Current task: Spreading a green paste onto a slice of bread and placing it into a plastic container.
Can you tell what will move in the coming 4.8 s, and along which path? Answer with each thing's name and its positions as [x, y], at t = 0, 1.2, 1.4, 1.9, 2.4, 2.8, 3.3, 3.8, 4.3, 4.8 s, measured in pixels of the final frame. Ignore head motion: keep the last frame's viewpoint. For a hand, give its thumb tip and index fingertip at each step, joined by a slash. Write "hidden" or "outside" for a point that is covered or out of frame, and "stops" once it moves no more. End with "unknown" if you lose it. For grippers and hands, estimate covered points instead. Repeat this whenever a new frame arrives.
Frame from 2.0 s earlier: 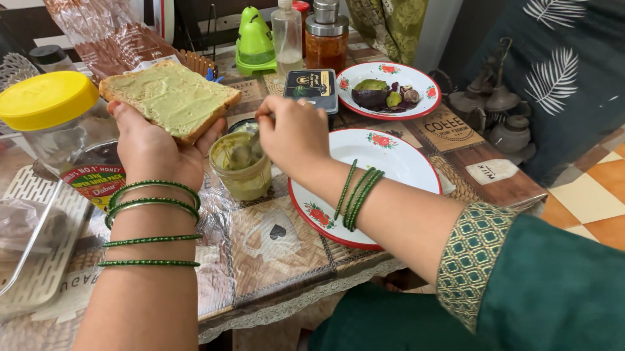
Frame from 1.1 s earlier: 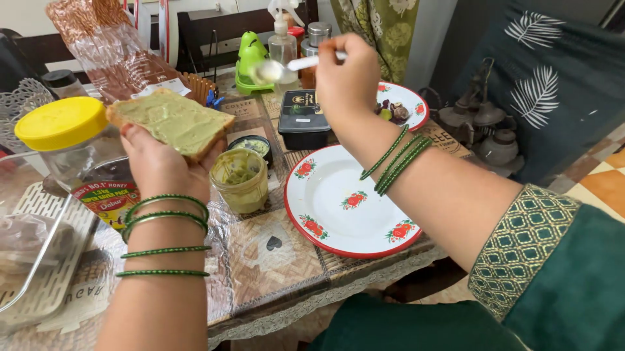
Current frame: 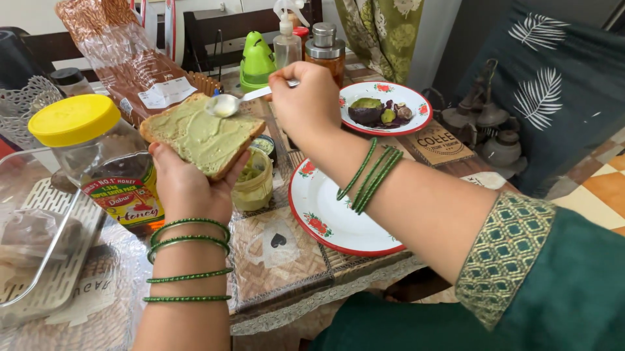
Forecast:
bread slice with green paste: [203, 134] [164, 124] [164, 125] [172, 129] [274, 132] [329, 153] [348, 154] [347, 152] [350, 157] [359, 169]
metal spoon: [244, 98] [272, 124] [260, 151] [261, 160] [256, 157] [253, 153] [248, 149] stops
left hand: [153, 142]/[183, 121] [113, 132]/[127, 112] [112, 132]/[125, 112] [124, 137]/[136, 119] [219, 130]/[259, 115] [295, 143]/[316, 138] [332, 160]/[331, 132] [330, 163]/[331, 134] [318, 146]/[338, 140] [342, 159]/[332, 137]
right hand: [273, 76]/[276, 80] [299, 97]/[299, 100] [282, 118]/[281, 118] [265, 153]/[262, 149] [331, 78]/[299, 102] [359, 140]/[339, 137] [375, 149]/[360, 136] [375, 150]/[360, 134] [377, 153]/[363, 138] [369, 135]/[363, 141]

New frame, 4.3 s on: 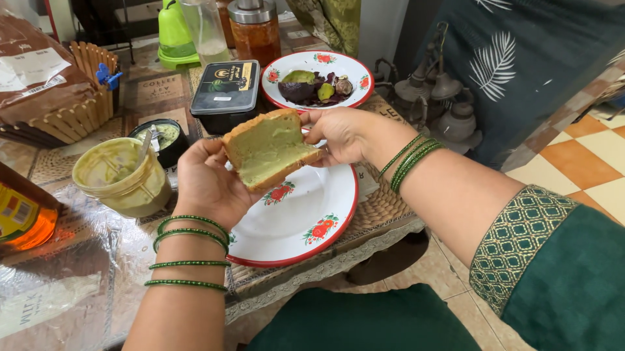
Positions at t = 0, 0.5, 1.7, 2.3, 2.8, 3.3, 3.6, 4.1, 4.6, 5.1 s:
bread slice with green paste: [270, 149] [280, 163] [279, 119] [299, 61] [301, 72] [307, 52] [316, 38] [311, 65] [317, 78] [307, 89]
black plastic container: [227, 100] [227, 100] [227, 100] [227, 100] [229, 76] [222, 59] [223, 99] [254, 153] [263, 155] [273, 167]
clear plastic lid with label: [226, 87] [226, 87] [226, 87] [226, 87] [230, 67] [226, 48] [228, 86] [253, 143] [262, 147] [272, 158]
left hand: [221, 139]/[253, 130] [252, 154]/[249, 126] [247, 114]/[238, 119] [254, 98]/[230, 86] [253, 92]/[244, 82] [248, 67]/[248, 64] [268, 91]/[267, 92] [332, 163]/[294, 135] [314, 123]/[283, 97] [276, 105]/[264, 95]
right hand: [305, 143]/[291, 126] [291, 123]/[288, 130] [285, 105]/[283, 105] [308, 47]/[311, 54] [307, 60]/[306, 63] [314, 41]/[311, 44] [328, 24]/[323, 30] [321, 51]/[317, 53] [327, 64]/[326, 71] [317, 75]/[317, 78]

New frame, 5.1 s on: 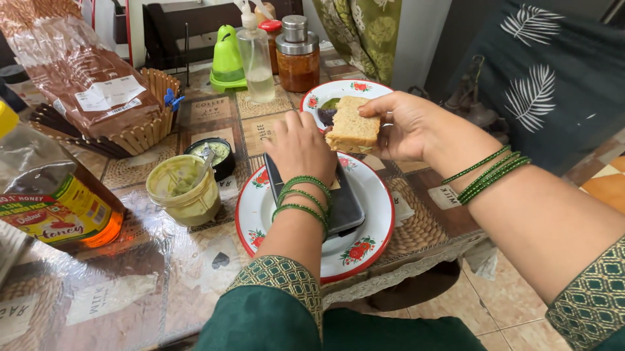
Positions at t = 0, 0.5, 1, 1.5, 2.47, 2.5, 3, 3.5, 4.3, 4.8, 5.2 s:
bread slice with green paste: [353, 124] [338, 138] [329, 152] [355, 139] [368, 157] [361, 164] [319, 209] [319, 233] stops
black plastic container: [316, 199] [319, 203] [322, 206] [307, 199] [279, 144] [279, 143] [289, 151] [309, 143] [270, 119] [263, 124] [268, 132]
clear plastic lid with label: [314, 189] [319, 194] [322, 197] [305, 189] [257, 131] [258, 130] [276, 133] [301, 128] [276, 99] [276, 103] [279, 112]
left hand: [318, 135]/[308, 125] [314, 157]/[258, 148] [308, 152]/[262, 152] [362, 217]/[320, 168] [287, 155]/[280, 125] [288, 155]/[281, 125] [293, 171]/[297, 138] [335, 186]/[338, 155] [257, 125]/[302, 116] [269, 125]/[254, 126] [272, 138]/[249, 142]
right hand: [362, 109]/[360, 110] [348, 121]/[345, 123] [341, 134]/[337, 132] [366, 118]/[363, 119] [370, 137]/[358, 134] [363, 145]/[352, 141] [322, 194]/[337, 183] [339, 137]/[331, 132] [313, 112]/[298, 110] [303, 148]/[285, 134] [319, 164]/[284, 147]

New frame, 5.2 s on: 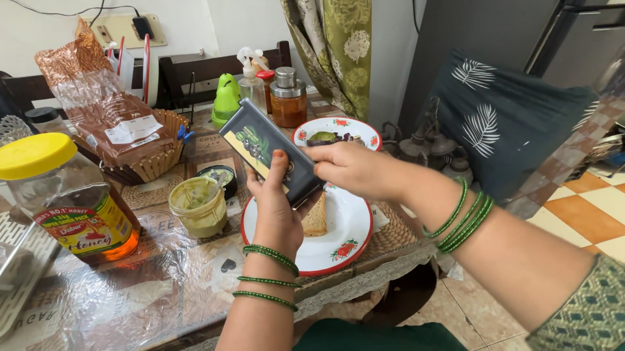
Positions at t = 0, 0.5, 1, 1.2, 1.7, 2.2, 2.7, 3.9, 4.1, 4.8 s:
black plastic container: [272, 152] [274, 163] [297, 157] [311, 159] [313, 169] [319, 169] [332, 169] [411, 177] [413, 177] [384, 136]
clear plastic lid with label: [281, 136] [282, 145] [318, 152] [335, 158] [338, 170] [347, 170] [333, 159] [382, 175] [379, 177] [303, 183]
left hand: [280, 153]/[257, 159] [259, 150]/[291, 157] [284, 155]/[310, 162] [302, 161]/[322, 171] [301, 165]/[325, 173] [302, 170]/[325, 172] [286, 163]/[297, 160] [405, 168]/[352, 149] [396, 173]/[356, 154] [278, 171]/[282, 168]
right hand: [317, 171]/[288, 161] [322, 169]/[304, 158] [328, 140]/[312, 118] [298, 110]/[299, 93] [297, 103]/[315, 99] [325, 70]/[324, 98] [345, 109]/[352, 114] [402, 145]/[383, 159] [399, 144]/[382, 160] [404, 91]/[375, 112]

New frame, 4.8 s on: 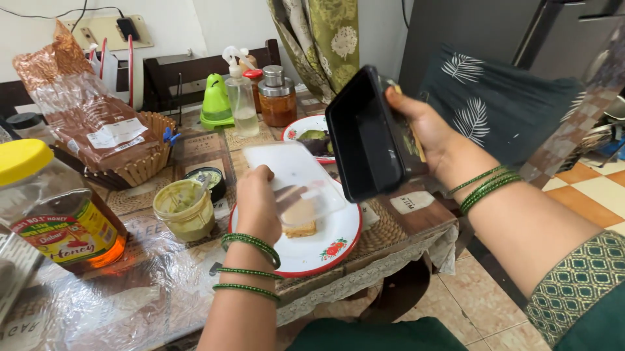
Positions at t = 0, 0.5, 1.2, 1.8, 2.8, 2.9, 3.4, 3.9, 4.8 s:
bread slice with green paste: [299, 218] [299, 218] [299, 218] [306, 235] [339, 128] [338, 104] [257, 141] [256, 179] [255, 171]
black plastic container: [372, 135] [314, 129] [282, 149] [288, 149] [285, 151] [291, 153] [305, 163] [311, 166] [312, 148]
clear plastic lid with label: [295, 182] [307, 199] [284, 210] [286, 212] [278, 207] [289, 207] [303, 211] [308, 216] [336, 199]
left hand: [270, 172]/[274, 169] [259, 133]/[275, 140] [255, 141]/[269, 154] [259, 142]/[260, 157] [257, 134]/[262, 173] [262, 136]/[271, 170] [271, 141]/[281, 168] [273, 148]/[281, 170] [264, 135]/[289, 142]
right hand: [390, 90]/[363, 111] [343, 95]/[320, 118] [318, 207]/[320, 202] [312, 215]/[337, 202] [357, 113]/[350, 108] [356, 93]/[348, 88] [298, 134]/[305, 131] [300, 152]/[309, 139] [345, 139]/[341, 152]

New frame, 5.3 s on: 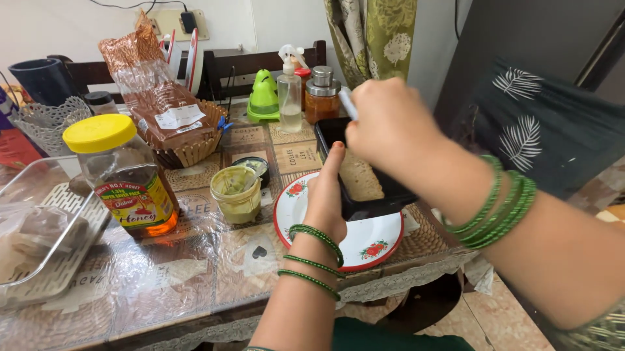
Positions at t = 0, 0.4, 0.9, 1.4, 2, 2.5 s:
black plastic container: [364, 174] [362, 173] [354, 188] [355, 200] [349, 217] [346, 216]
clear plastic lid with label: [350, 105] [368, 149] [358, 175] [354, 189] [349, 205] [346, 204]
left hand: [339, 145]/[342, 163] [327, 147]/[353, 150] [322, 158]/[342, 162] [332, 185]/[342, 191] [332, 199]/[327, 209] [337, 196]/[315, 198]
right hand: [360, 125]/[363, 114] [351, 121]/[374, 88] [362, 163]/[363, 135] [357, 174]/[354, 174] [354, 194]/[358, 192] [356, 190]/[361, 188]

